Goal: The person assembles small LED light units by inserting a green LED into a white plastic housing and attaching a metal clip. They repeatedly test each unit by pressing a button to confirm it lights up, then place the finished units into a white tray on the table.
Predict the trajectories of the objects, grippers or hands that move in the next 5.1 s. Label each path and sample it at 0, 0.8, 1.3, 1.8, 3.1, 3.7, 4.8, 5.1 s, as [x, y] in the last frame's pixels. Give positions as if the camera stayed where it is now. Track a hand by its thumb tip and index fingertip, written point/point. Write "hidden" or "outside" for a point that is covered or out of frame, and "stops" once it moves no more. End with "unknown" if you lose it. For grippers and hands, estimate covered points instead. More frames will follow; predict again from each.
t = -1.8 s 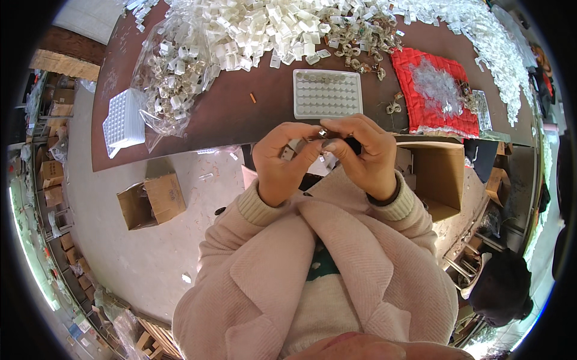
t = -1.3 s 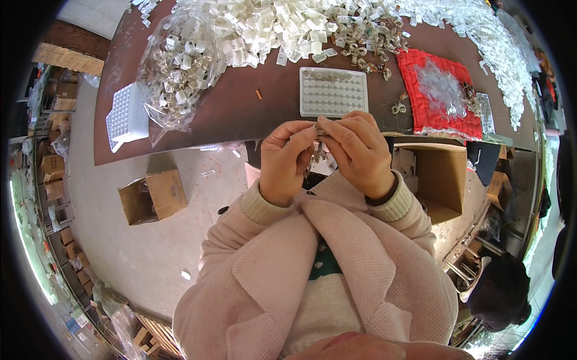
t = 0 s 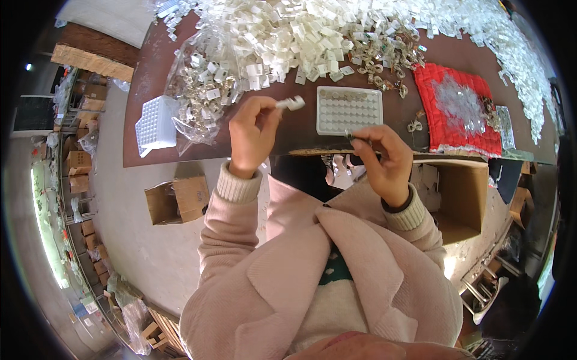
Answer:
coiled LED wire string: [350, 136] [325, 152] [319, 156] [318, 162] [322, 155] [321, 156] [327, 170] [326, 164]
white plastic hinged housing: [291, 103] [312, 132] [307, 137] [301, 136] [306, 126] [311, 125] [324, 130] [322, 129]
left hand: [276, 110]/[276, 106] [313, 148]/[307, 129] [312, 155]/[302, 144] [308, 154]/[292, 144] [299, 138]/[300, 131] [304, 139]/[302, 129] [313, 145]/[318, 139] [315, 142]/[319, 137]
right hand: [356, 142]/[356, 131] [336, 148]/[334, 139] [327, 162]/[322, 150] [323, 159]/[327, 142] [361, 97]/[354, 87] [343, 120]/[339, 112] [327, 140]/[332, 131] [329, 144]/[328, 134]

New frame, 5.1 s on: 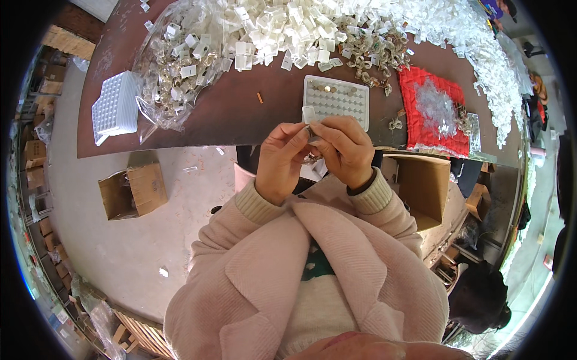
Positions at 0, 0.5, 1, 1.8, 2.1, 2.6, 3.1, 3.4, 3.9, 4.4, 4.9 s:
coiled LED wire string: [311, 157] [319, 164] [322, 166] hidden hidden [325, 147] [325, 168] [329, 169] [324, 161] [332, 157] [340, 164]
white plastic hinged housing: [309, 120] [322, 122] [322, 127] [318, 98] [320, 103] [320, 110] [331, 130] [331, 139] [330, 134] [334, 136] [344, 142]
left hand: [300, 133]/[304, 129] [309, 135]/[313, 131] [312, 139]/[314, 133] [308, 111]/[308, 109] [310, 115]/[311, 111] [312, 117]/[315, 115] [316, 135]/[321, 131] [314, 130]/[321, 129] [316, 133]/[331, 123] [322, 130]/[331, 132] [332, 136]/[340, 132]
right hand: [315, 136]/[318, 126] [334, 139]/[333, 132] [326, 139]/[331, 134] [334, 104]/[332, 97] [335, 110]/[330, 107] [334, 131]/[331, 120] [340, 123]/[333, 112] [340, 142]/[348, 130] [338, 147]/[343, 140] [415, 130]/[419, 121] [423, 124]/[423, 120]

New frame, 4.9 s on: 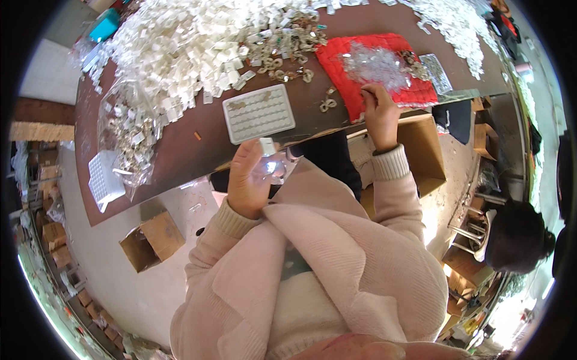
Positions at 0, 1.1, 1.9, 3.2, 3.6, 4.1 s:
coiled LED wire string: [327, 103] [327, 103] [318, 100] [266, 173] [277, 138] [280, 133]
left hand: [253, 146]/[261, 139] [254, 153]/[255, 143] [266, 148]/[271, 139] [250, 157]/[258, 156] [222, 128]/[221, 124] [203, 92]/[197, 94]
right hand: [363, 91]/[362, 87] [271, 146]/[268, 141] [319, 108]/[319, 92] [278, 171]/[266, 155] [285, 143]/[282, 136] [289, 135]/[285, 129]

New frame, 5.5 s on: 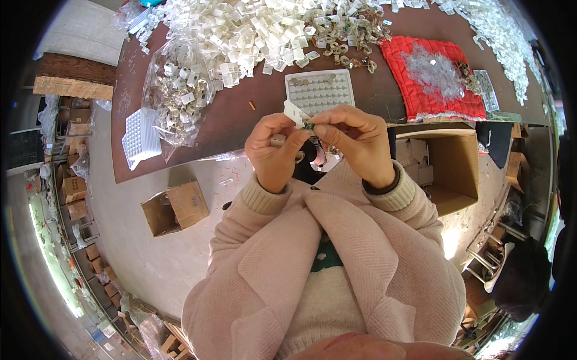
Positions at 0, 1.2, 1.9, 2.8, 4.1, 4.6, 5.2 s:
coiled LED wire string: [313, 130] [304, 145] [302, 156] [298, 142] [305, 150] [300, 145] [295, 146]
white plastic hinged housing: [297, 114] [282, 112] [289, 110] [289, 106] [301, 107] [292, 107] [289, 107]
left hand: [304, 132]/[290, 119] [287, 129]/[276, 124] [287, 123]/[284, 118] [281, 118]/[282, 110] [290, 122]/[295, 117] [286, 115]/[289, 110] [283, 119]/[285, 112]
right hand: [318, 135]/[313, 121] [311, 135]/[317, 120] [304, 131]/[319, 117] [341, 85]/[336, 78] [315, 124]/[301, 111] [315, 89]/[308, 78] [299, 113]/[296, 106]

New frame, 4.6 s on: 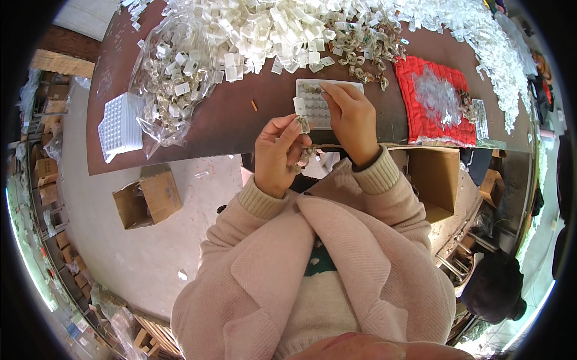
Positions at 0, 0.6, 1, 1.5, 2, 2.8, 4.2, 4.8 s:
coiled LED wire string: [305, 157] [301, 158] [303, 166] [310, 175] [304, 176] [321, 158] [362, 197] [242, 128]
white plastic hinged housing: [301, 114] [300, 115] [303, 118] [311, 137] [298, 137] [330, 127] [380, 174] hidden
left hand: [293, 123]/[297, 117] [291, 128]/[294, 120] [292, 131]/[296, 124] [298, 132]/[307, 130] [283, 137]/[308, 130] [329, 138]/[335, 128] [367, 169]/[371, 162] [220, 94]/[227, 83]
right hand: [326, 98]/[321, 86] [312, 125]/[311, 117] [318, 144]/[313, 128] [320, 149]/[321, 137] [315, 154]/[315, 146] [424, 120]/[425, 114] [397, 179]/[400, 176] [352, 146]/[351, 139]

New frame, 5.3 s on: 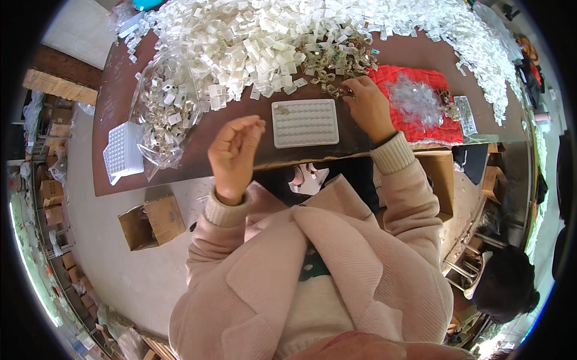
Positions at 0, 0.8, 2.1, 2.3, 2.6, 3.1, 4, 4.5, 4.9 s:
coiled LED wire string: [345, 92] [324, 151] [350, 133] [329, 140] [321, 150] [305, 158] [314, 155] [320, 149] [307, 157]
white plastic hinged housing: hidden hidden [290, 96] [303, 128] [297, 138] [288, 136] [284, 141] [287, 141] [282, 131]
left hand: [253, 131]/[253, 120] [314, 144]/[318, 138] [285, 107]/[286, 97] [304, 145]/[298, 131] [304, 155]/[292, 140] [293, 157]/[280, 143] [288, 159]/[274, 151] [290, 159]/[276, 149] [280, 149]/[274, 141]
right hand: [347, 97]/[347, 88] [332, 154]/[332, 139] [342, 136]/[342, 126] [331, 141]/[331, 133] [320, 153]/[318, 143] [306, 164]/[305, 150] [304, 161]/[312, 146] [307, 155]/[313, 137] [296, 161]/[294, 146]

